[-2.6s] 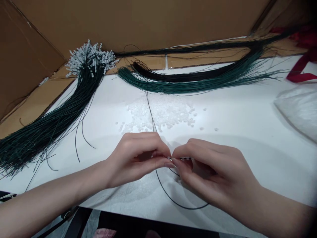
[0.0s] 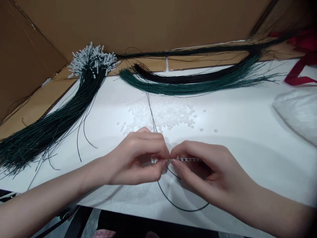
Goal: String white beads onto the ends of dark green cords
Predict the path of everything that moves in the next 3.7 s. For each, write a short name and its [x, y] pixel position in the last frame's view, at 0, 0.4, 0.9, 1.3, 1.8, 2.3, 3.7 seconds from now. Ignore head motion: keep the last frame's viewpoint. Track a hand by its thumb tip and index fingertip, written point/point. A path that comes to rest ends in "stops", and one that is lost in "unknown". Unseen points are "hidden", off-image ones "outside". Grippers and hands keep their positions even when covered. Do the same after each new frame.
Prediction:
dark green cord strung with white beads: [173, 204] [173, 204] [173, 206] [172, 208] [172, 213] [172, 219] [160, 216]
left hand: [166, 162]/[167, 167] [161, 165]/[163, 171] [163, 168]/[164, 173] [165, 161]/[163, 169] [177, 161]/[160, 165] [174, 153]/[164, 162] [124, 142]/[139, 148]
right hand: [176, 162]/[172, 167] [176, 166]/[175, 173] [175, 167]/[174, 172] [174, 164]/[171, 169] [176, 159]/[175, 168] [176, 155]/[176, 167] [175, 184]/[193, 205]

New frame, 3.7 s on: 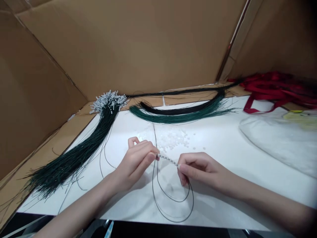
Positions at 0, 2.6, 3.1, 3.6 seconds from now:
dark green cord strung with white beads: [172, 200] [19, 159] [18, 164] [10, 151]
right hand: [176, 171]/[187, 184] [62, 115]/[67, 113] [61, 116]/[66, 115] [65, 114]/[70, 114]

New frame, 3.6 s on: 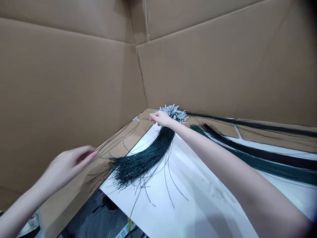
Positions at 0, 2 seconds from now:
left hand: [108, 147]/[107, 148] [131, 127]/[130, 124]
right hand: [148, 121]/[149, 120] [166, 126]/[166, 125]

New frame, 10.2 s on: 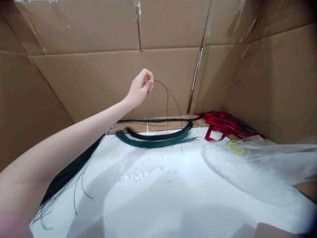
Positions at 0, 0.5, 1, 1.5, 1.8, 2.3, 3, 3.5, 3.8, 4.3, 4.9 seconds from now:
pair of dark green cords: [167, 94] [172, 105] [176, 114] [152, 140] [127, 192] [125, 190] [129, 195] [130, 199] [128, 209] [119, 225] [121, 224]
left hand: [154, 81]/[151, 83] [154, 93]/[153, 95] [151, 99]/[150, 102] [121, 145]/[125, 145] [113, 156]/[119, 153] [135, 158]/[135, 142] [127, 150]/[130, 164] [134, 152]/[136, 167] [139, 158]/[140, 173] [151, 171]/[151, 191] [148, 172]/[143, 171]

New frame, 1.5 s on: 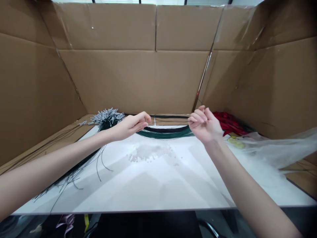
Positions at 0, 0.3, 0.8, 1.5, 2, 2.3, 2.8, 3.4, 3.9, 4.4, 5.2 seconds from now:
pair of dark green cords: [171, 122] [150, 159] [147, 160] [151, 162] [151, 166] [151, 171] [146, 179] [147, 179] [149, 177] stops
left hand: [147, 124]/[149, 125] [137, 134]/[140, 134] [157, 134]/[156, 124] [148, 130]/[150, 142] [152, 134]/[153, 146] [157, 139]/[156, 151] [167, 149]/[165, 164] [164, 148]/[159, 149] [164, 143]/[162, 148] stops
right hand: [207, 101]/[202, 110] [169, 119]/[172, 134] [146, 147]/[148, 153] [162, 148]/[163, 145] [165, 145]/[165, 144] [163, 145]/[168, 147] [164, 143]/[159, 143] [162, 147]/[163, 153] [162, 149]/[165, 156] [162, 149]/[166, 157] [161, 151]/[163, 159]

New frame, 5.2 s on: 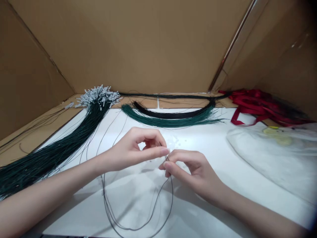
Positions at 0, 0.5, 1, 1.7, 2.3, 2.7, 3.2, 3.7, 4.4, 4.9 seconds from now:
pair of dark green cords: [138, 229] [148, 222] [151, 219] [154, 218] [160, 219] [161, 220] [162, 216] [163, 221] [167, 218] [167, 217]
left hand: [169, 151]/[164, 156] [167, 147]/[158, 154] [165, 154]/[158, 161] [159, 161]/[158, 162] [166, 167]/[164, 164] [168, 165]/[164, 166] [167, 164]/[164, 168] [152, 159]/[152, 161] [168, 159]/[166, 163] [168, 161]/[167, 166]
right hand: [165, 163]/[167, 177] [168, 153]/[165, 166] [167, 156]/[168, 167] [165, 159]/[168, 166] [169, 159]/[172, 167] [169, 159]/[173, 168] [168, 163]/[172, 171] [171, 160]/[175, 169] [173, 163]/[177, 172] [174, 164]/[178, 172]

